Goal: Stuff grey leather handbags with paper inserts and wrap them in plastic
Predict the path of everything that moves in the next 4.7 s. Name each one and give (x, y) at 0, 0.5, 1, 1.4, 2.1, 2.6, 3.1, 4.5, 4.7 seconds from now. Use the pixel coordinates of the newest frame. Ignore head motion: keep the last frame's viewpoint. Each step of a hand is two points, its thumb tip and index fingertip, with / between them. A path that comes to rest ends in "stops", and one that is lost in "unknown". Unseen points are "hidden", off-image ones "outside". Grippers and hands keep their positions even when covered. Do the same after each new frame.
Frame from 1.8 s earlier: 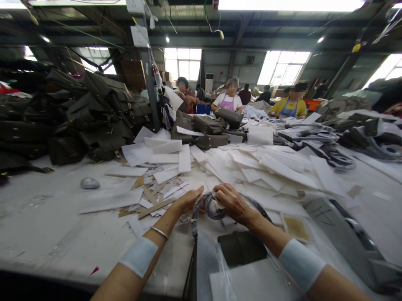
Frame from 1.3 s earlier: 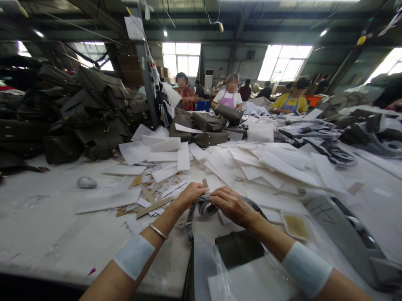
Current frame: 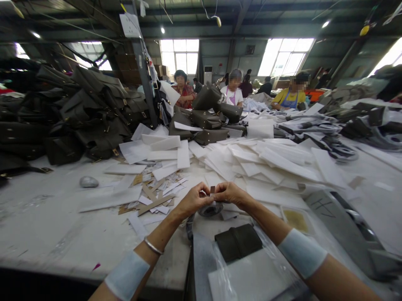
coiled grey strap: (210, 207) (209, 206) (206, 205) (206, 205) (207, 199) (208, 200) (208, 201) (208, 204) (209, 205)
left hand: (216, 199)/(208, 195) (211, 202)/(209, 198) (208, 197)/(207, 195) (209, 198)/(207, 194) (211, 190)/(207, 189) (211, 191)/(206, 194) (208, 191)/(206, 195) stops
right hand: (210, 199)/(217, 197) (213, 196)/(214, 199) (215, 200)/(207, 198) (218, 203)/(206, 192) outside/(397, 243) outside/(398, 249) unknown

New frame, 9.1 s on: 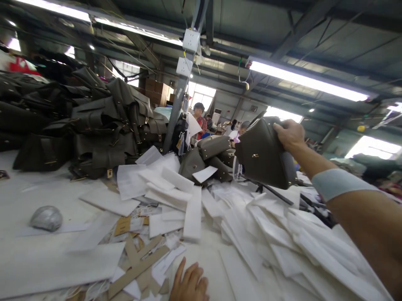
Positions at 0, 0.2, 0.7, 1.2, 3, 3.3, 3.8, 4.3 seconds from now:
grey leather handbag with gold clasp: (264, 155) (282, 151) outside outside outside outside outside outside
left hand: (200, 287)/(205, 284) (197, 287)/(205, 278) (204, 271)/(204, 280) (200, 269)/(203, 275) unknown
right hand: (274, 124)/(277, 126) (296, 114)/(300, 115) outside unknown

